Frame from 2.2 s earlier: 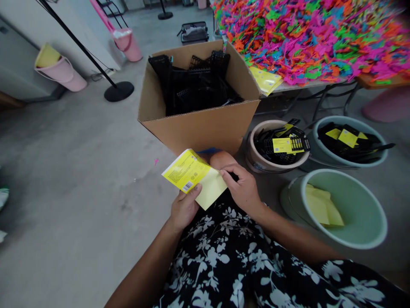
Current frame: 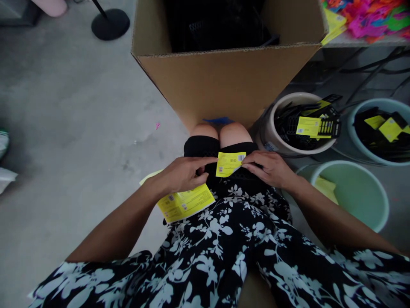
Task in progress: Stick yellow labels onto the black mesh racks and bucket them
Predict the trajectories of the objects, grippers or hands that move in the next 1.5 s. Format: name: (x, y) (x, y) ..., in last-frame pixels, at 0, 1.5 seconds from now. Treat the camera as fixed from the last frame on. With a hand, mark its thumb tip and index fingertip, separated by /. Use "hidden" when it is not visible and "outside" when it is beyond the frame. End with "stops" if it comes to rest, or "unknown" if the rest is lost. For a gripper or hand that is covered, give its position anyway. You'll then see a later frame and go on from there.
black mesh rack: (224, 175) (231, 170)
right hand: (245, 167)/(242, 166) (231, 183)/(241, 157)

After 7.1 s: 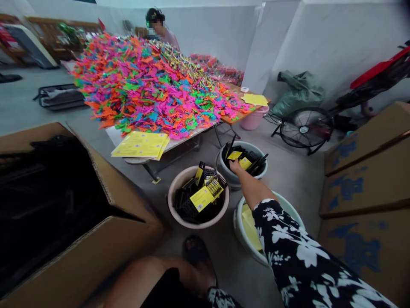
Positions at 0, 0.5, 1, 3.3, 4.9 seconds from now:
stack of black mesh racks: hidden hidden hidden (26, 178) outside
right hand: (229, 159)/(232, 158) (229, 149)/(233, 148) (164, 249)/(157, 223) (41, 224)/(28, 181) outside

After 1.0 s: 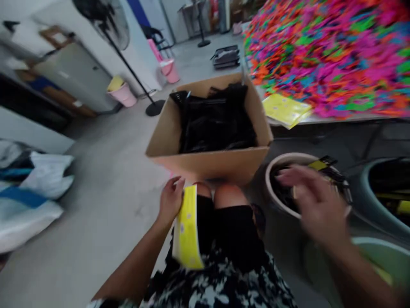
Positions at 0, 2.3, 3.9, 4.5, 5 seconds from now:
yellow label backing sheet: (186, 227) (199, 189) (166, 212) stops
stack of black mesh racks: hidden (216, 98) (219, 94) (178, 258) (205, 261)
left hand: (183, 179)/(183, 180) (180, 198)/(174, 184) (156, 209)/(157, 204) (119, 210)/(162, 204) (179, 255)/(188, 231)
right hand: (293, 185)/(290, 166) (209, 126)/(214, 101) (219, 81)/(232, 57) (217, 290)/(193, 280) outside/(225, 284)

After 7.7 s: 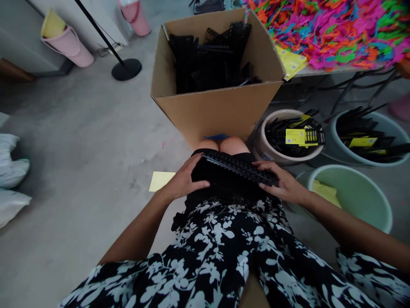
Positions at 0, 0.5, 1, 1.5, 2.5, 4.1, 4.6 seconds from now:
yellow label backing sheet: (161, 181) (161, 181) (161, 181) (161, 181) (161, 181) (161, 181) (164, 190)
stack of black mesh racks: (233, 176) (229, 178) (236, 170) (229, 178) (235, 173) (222, 192) (222, 192)
left hand: (207, 187)/(203, 155) (207, 182)/(205, 163) (217, 169)/(211, 149) (201, 195)/(196, 167) (212, 178)/(188, 149) (166, 177)/(161, 176) (172, 183)/(168, 184)
right hand: (261, 186)/(258, 172) (257, 191)/(251, 175) (262, 205)/(255, 164) (258, 197)/(247, 172) (270, 184)/(260, 171) unknown

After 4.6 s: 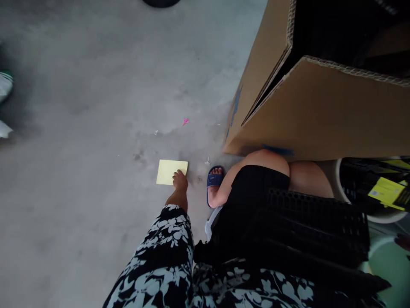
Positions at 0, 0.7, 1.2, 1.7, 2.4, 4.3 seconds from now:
yellow label backing sheet: (172, 172) (242, 199) hidden hidden hidden outside
left hand: (188, 172)/(182, 171) (226, 259)/(247, 210) unknown

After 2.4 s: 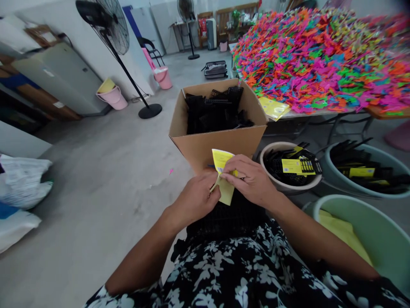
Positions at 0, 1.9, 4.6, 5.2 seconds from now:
yellow label backing sheet: (224, 177) (132, 278) (209, 200) (208, 189)
yellow label: (227, 170) (242, 216) (363, 170) (363, 170)
yellow label: hidden hidden (208, 203) (220, 180)
left hand: (218, 186)/(223, 190) (176, 222)/(180, 228) (198, 168)/(194, 166) (186, 166)/(188, 167)
right hand: (224, 176)/(224, 175) (251, 219)/(245, 217) (316, 148)/(315, 153) (218, 189)/(217, 173)

